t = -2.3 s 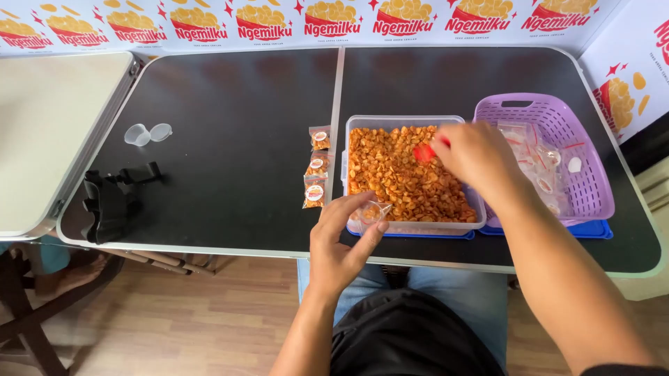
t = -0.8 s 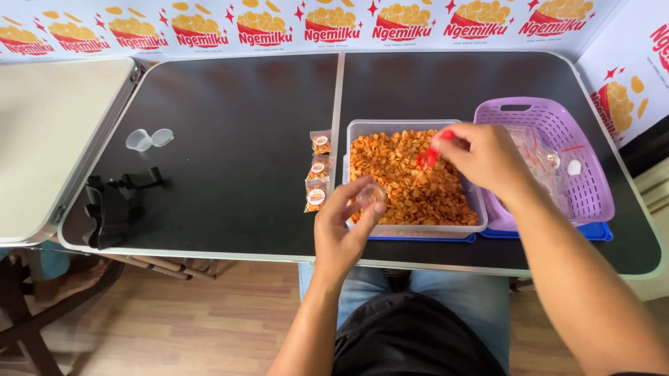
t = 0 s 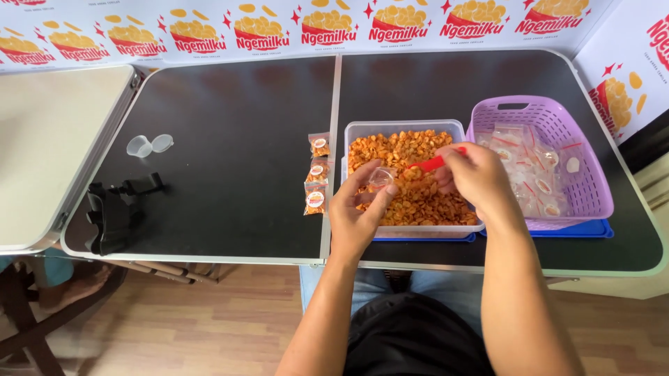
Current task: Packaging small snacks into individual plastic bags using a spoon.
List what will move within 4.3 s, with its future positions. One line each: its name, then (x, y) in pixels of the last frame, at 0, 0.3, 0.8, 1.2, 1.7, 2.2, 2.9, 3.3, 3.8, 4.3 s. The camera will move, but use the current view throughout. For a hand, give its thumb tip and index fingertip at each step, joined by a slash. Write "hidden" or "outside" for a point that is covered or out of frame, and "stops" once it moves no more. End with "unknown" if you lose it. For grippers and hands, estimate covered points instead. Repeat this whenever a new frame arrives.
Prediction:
red plastic measuring spoon: (435, 163) (448, 170) (439, 181) (431, 183) (419, 187) (421, 186) (422, 189) (429, 191) (427, 196) (438, 188)
small clear zip bag with round sticker: (378, 183) (390, 194) (388, 202) (389, 203) (388, 202) (387, 200) (390, 202) (394, 204) stops
left hand: (392, 185)/(375, 160) (411, 197)/(392, 168) (412, 205)/(398, 175) (412, 206)/(399, 177) (413, 209)/(402, 175) (415, 209)/(398, 176) (415, 203)/(398, 172) stops
right hand: (446, 152)/(438, 155) (464, 161)/(452, 159) (453, 171)/(441, 170) (443, 176)/(434, 174) (432, 180)/(418, 177) (435, 178)/(421, 177) (435, 183)/(422, 179) (440, 184)/(427, 180) (438, 189)/(425, 185) (455, 181)/(439, 178)

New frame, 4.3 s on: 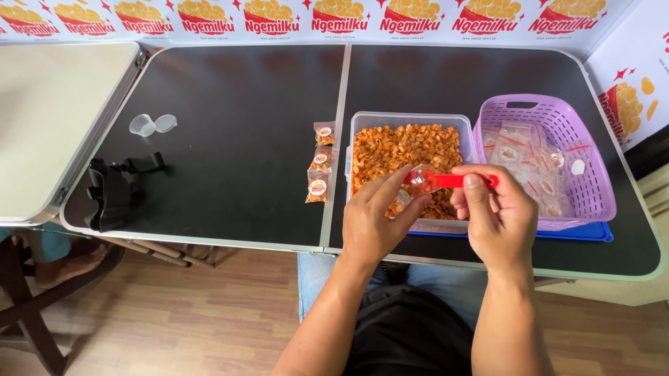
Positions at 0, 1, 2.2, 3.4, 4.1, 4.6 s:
red plastic measuring spoon: (450, 181) (440, 195) (434, 200) (452, 184) (479, 170) (454, 189)
small clear zip bag with round sticker: (407, 193) (406, 204) (403, 209) (380, 193) (382, 198) (379, 192)
left hand: (425, 196)/(410, 167) (435, 214)/(426, 175) (431, 210)/(421, 180) (404, 201)/(385, 167) (402, 207)/(385, 173) (398, 200)/(385, 167)
right hand: (468, 174)/(451, 171) (453, 188)/(441, 184) (444, 195)/(431, 191) (463, 183)/(449, 179) (496, 173)/(485, 161) (468, 183)/(454, 182)

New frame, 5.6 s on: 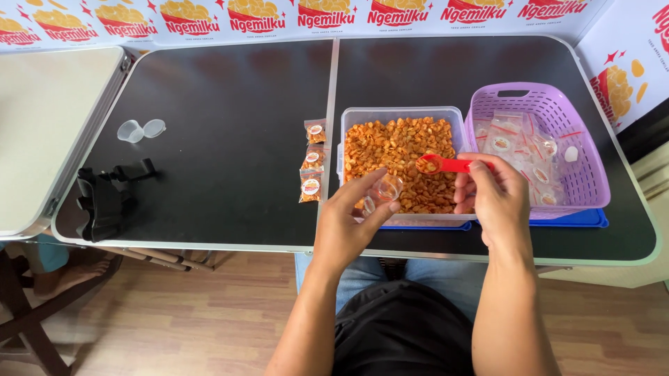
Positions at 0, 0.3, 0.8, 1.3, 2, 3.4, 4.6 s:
red plastic measuring spoon: (453, 165) (454, 172) (433, 186) (428, 186) (428, 186) (427, 186) (448, 177)
left hand: (398, 207)/(383, 171) (405, 208)/(389, 173) (410, 209)/(395, 175) (409, 209)/(393, 174) (409, 203)/(392, 169) (411, 201)/(388, 171) (352, 182)/(382, 172)
right hand: (475, 165)/(459, 157) (481, 167)/(462, 159) (453, 181)/(435, 176) (450, 181)/(431, 178) (449, 182)/(430, 178) (445, 195)/(432, 183) (468, 173)/(448, 168)

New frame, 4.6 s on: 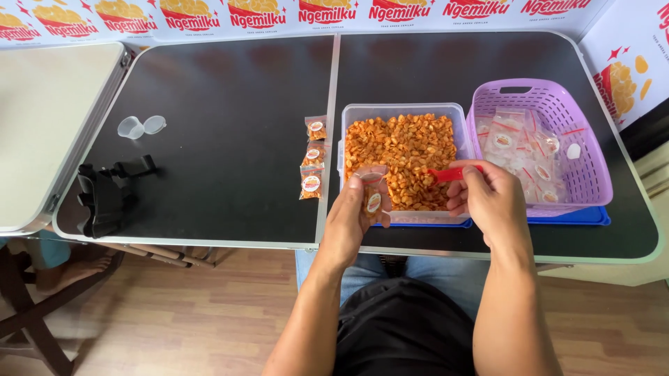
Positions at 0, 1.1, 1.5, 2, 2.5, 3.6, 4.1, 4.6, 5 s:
red plastic measuring spoon: (450, 174) (456, 169) (449, 166) (419, 171) (435, 174) (441, 183) (434, 188) stops
small clear zip bag with round sticker: (373, 195) (354, 191) (358, 194) (355, 189) (365, 195) (381, 201) stops
left hand: (353, 179)/(384, 169) (359, 178)/(368, 157) (370, 189)/(360, 175) (360, 190)/(357, 178) (374, 200)/(368, 177) (408, 205)/(392, 177) stops
right hand: (469, 171)/(449, 165) (472, 170)/(456, 162) (459, 167)/(449, 158) (424, 168)/(413, 165) (447, 167)/(434, 171) (471, 169)/(454, 165) (456, 177)/(439, 177) stops

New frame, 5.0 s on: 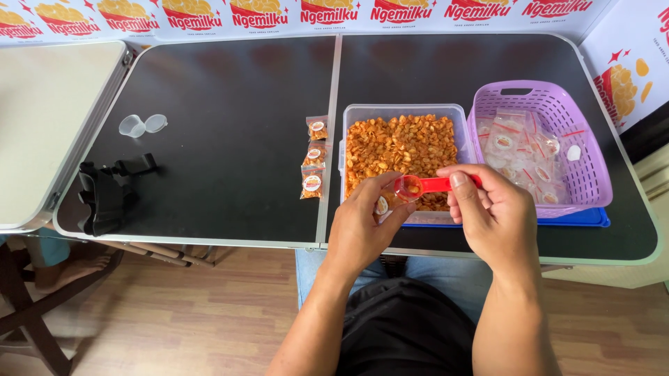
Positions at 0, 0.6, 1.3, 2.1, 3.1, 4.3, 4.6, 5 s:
red plastic measuring spoon: (434, 185) (422, 188) (474, 168) (443, 179) (462, 163) (449, 185) (443, 184) (444, 180)
small clear zip bag with round sticker: (386, 202) (386, 198) (363, 188) (359, 191) (368, 188) (397, 201) (395, 200) (393, 197)
left hand: (412, 207)/(397, 175) (412, 201)/(392, 172) (380, 186)/(375, 167) (375, 193)/(364, 169) (369, 196)/(367, 162) (414, 208)/(409, 177) (417, 207)/(406, 176) (413, 203)/(403, 173)
right hand: (457, 176)/(443, 175) (440, 194)/(426, 184) (491, 169)/(479, 160) (449, 178)/(438, 173) (490, 163)/(478, 152) (478, 172)/(456, 171) stops

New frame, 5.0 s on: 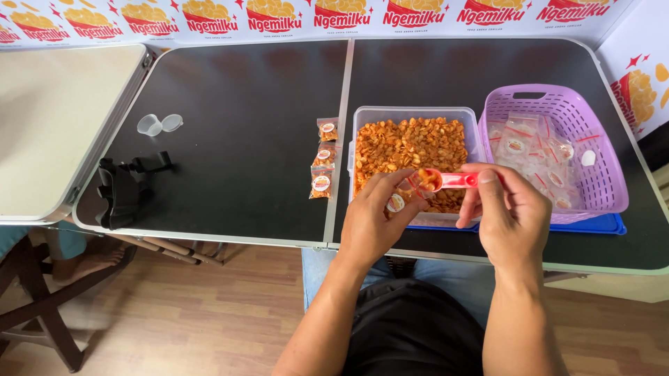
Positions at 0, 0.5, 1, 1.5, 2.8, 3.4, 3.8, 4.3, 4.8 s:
red plastic measuring spoon: (454, 180) (454, 179) (451, 181) (454, 180) (436, 180) (434, 180) (443, 181) (471, 168) (459, 181)
small clear zip bag with round sticker: (401, 196) (401, 196) (400, 195) (400, 195) (395, 191) (393, 192) (396, 195) (375, 178) (374, 182)
left hand: (422, 202)/(412, 173) (422, 198)/(410, 172) (424, 199)/(409, 168) (424, 197)/(407, 167) (417, 195)/(399, 164) (416, 195)/(397, 164) (420, 198)/(401, 169) (388, 179)/(385, 161) (388, 182)/(380, 162)
right hand: (485, 172)/(464, 169) (484, 171)/(464, 167) (481, 174)/(462, 168) (483, 175)/(462, 170) (459, 189)/(444, 178) (461, 190)/(446, 179) (471, 190)/(456, 178) (492, 171)/(479, 163) (463, 181)/(458, 177)

